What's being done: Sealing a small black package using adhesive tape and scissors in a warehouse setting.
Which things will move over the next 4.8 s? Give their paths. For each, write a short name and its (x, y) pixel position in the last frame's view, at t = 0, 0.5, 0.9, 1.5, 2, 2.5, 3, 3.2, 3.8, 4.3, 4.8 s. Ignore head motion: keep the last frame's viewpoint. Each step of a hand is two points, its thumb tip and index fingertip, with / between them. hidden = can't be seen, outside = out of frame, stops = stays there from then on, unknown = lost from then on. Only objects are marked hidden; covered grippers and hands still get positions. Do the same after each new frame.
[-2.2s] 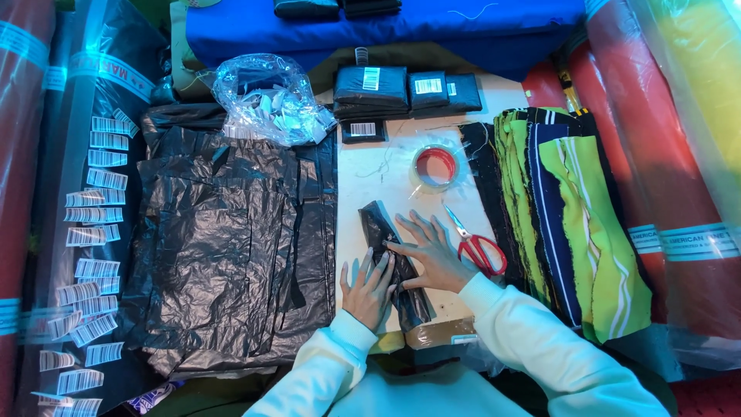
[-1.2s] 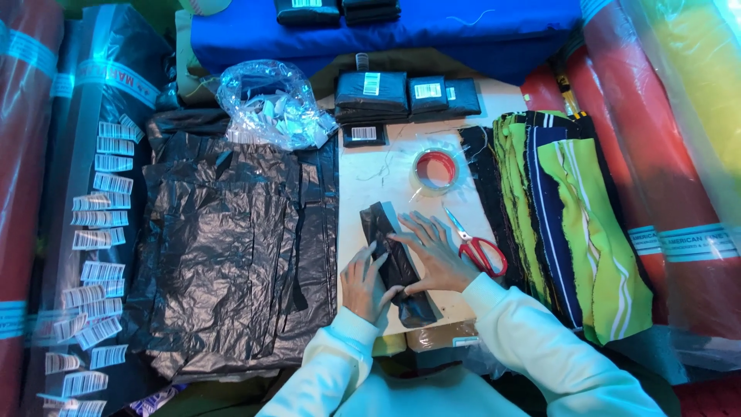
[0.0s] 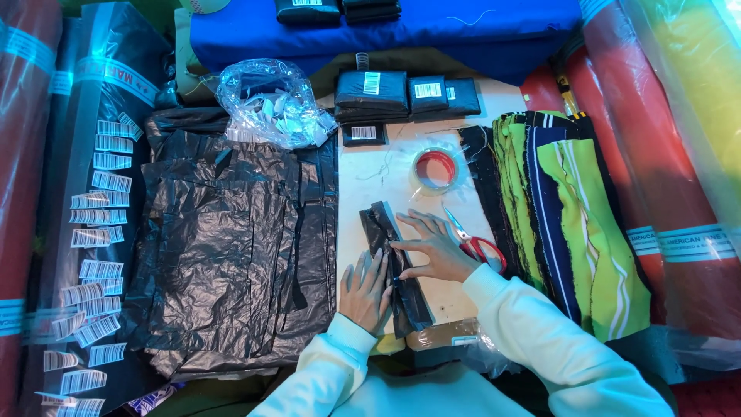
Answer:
left hand: (392, 287)/(388, 256) (397, 276)/(393, 255) (400, 276)/(393, 257) (405, 282)/(392, 256) (403, 287)/(382, 244) (404, 285)/(390, 242) stops
right hand: (399, 277)/(388, 247) (399, 278)/(387, 245) (398, 284)/(385, 239) (400, 274)/(391, 241) (399, 275)/(391, 242) (445, 215)/(435, 213) (430, 204)/(432, 205) (430, 203)/(433, 206) (433, 197)/(433, 203) (435, 215)/(429, 216) (475, 258)/(488, 235)

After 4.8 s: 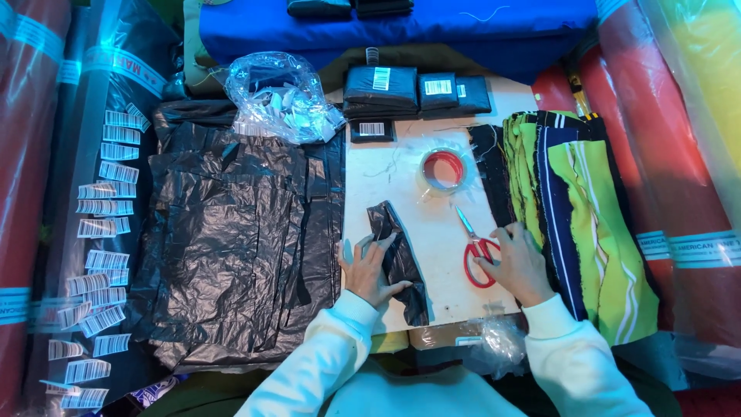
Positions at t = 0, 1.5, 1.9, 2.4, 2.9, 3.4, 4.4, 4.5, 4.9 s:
right hand: (480, 261)/(494, 239) (462, 218)/(455, 220) (438, 193)/(446, 204) (411, 261)/(404, 267) (405, 257)/(405, 273) (403, 258)/(399, 267) (410, 250)/(408, 259) (406, 245)/(405, 254) (406, 257)/(404, 259)

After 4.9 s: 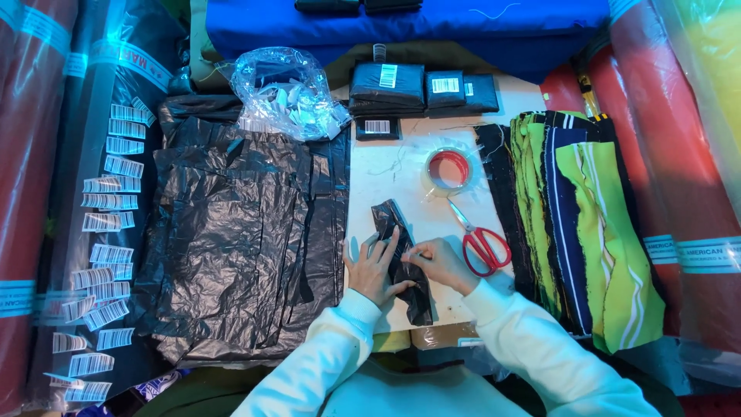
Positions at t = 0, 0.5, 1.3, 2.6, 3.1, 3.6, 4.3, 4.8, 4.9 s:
left hand: (408, 282)/(399, 229) (408, 282)/(396, 228) (410, 285)/(397, 230) (411, 284)/(399, 230) (413, 285)/(401, 232) (416, 283)/(397, 233) (415, 287)/(399, 294) (360, 255)/(360, 262) (351, 255)/(353, 257)
right hand: (411, 255)/(409, 258) (418, 262)/(413, 268) (405, 242)/(403, 250) (410, 244)/(406, 252) (409, 251)/(408, 257) (414, 226)/(411, 233) (411, 241)/(400, 230) (432, 229)/(425, 224) (434, 231)/(431, 226)

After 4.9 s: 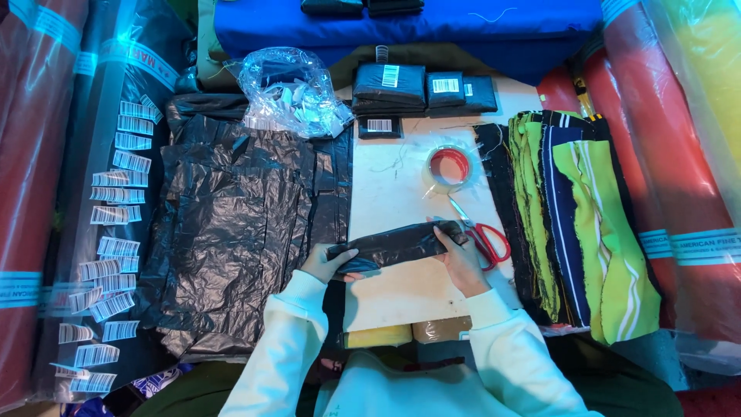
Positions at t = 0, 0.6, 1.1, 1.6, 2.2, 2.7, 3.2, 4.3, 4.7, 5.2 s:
left hand: (353, 252)/(355, 254) (358, 241)/(347, 230) (413, 261)/(416, 228) (427, 262)/(423, 229) (428, 264)/(420, 229) (428, 265)/(421, 232) (429, 264)/(422, 231) (425, 261)/(419, 239) (422, 250)/(415, 243) (425, 249)/(416, 240)
right hand: (436, 228)/(432, 223) (444, 232)/(439, 220) (393, 265)/(399, 225) (422, 245)/(434, 220) (446, 222)/(441, 216) (457, 221)/(454, 217) (443, 222)/(440, 224) (426, 251)/(420, 230) (424, 233)/(425, 224) (427, 230)/(428, 222)

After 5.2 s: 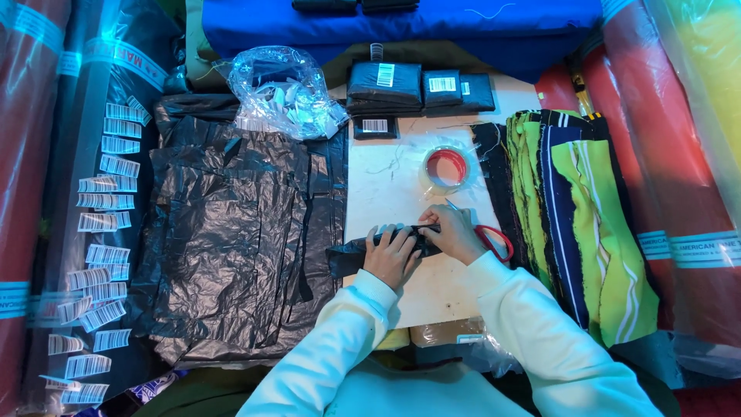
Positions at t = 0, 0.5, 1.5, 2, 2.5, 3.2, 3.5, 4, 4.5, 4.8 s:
left hand: (422, 251)/(412, 241) (421, 251)/(411, 239) (417, 246)/(402, 228) (427, 252)/(418, 248) stops
right hand: (423, 231)/(423, 222) (433, 233)/(434, 237) (441, 244)/(440, 246) (436, 255)/(438, 243) (436, 254)/(435, 245) (445, 253)/(432, 248) (443, 255)/(434, 246) (442, 255)/(443, 248) stops

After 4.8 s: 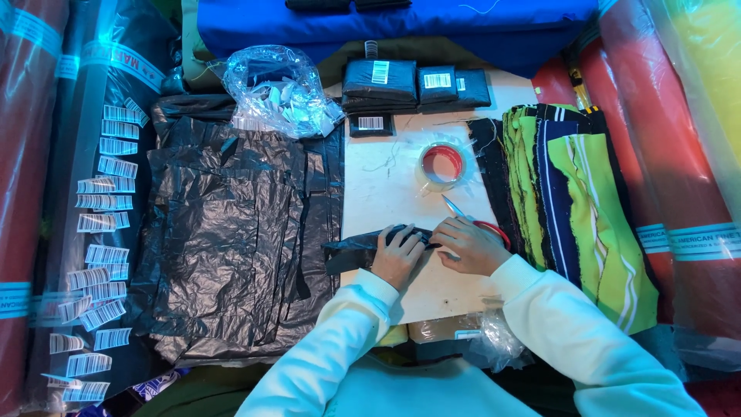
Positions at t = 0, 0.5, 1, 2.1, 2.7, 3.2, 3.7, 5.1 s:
small black plastic-wrapped package: (380, 248) (377, 248) (376, 248) (378, 247) (376, 245) (375, 223) (372, 223) (384, 210)
left hand: (425, 247)/(419, 247) (424, 249)/(414, 250) (417, 251)/(410, 238) (419, 243)/(410, 241) (418, 246)/(410, 243) (413, 253)/(408, 242) (411, 254)/(409, 243) (398, 254)/(393, 253)
right hand: (438, 251)/(438, 246) (432, 234)/(432, 235) (426, 231)/(428, 231) (435, 230)/(436, 221) (430, 238)/(436, 230) (425, 262)/(426, 253) (421, 258)/(425, 257) (407, 263)/(407, 259)

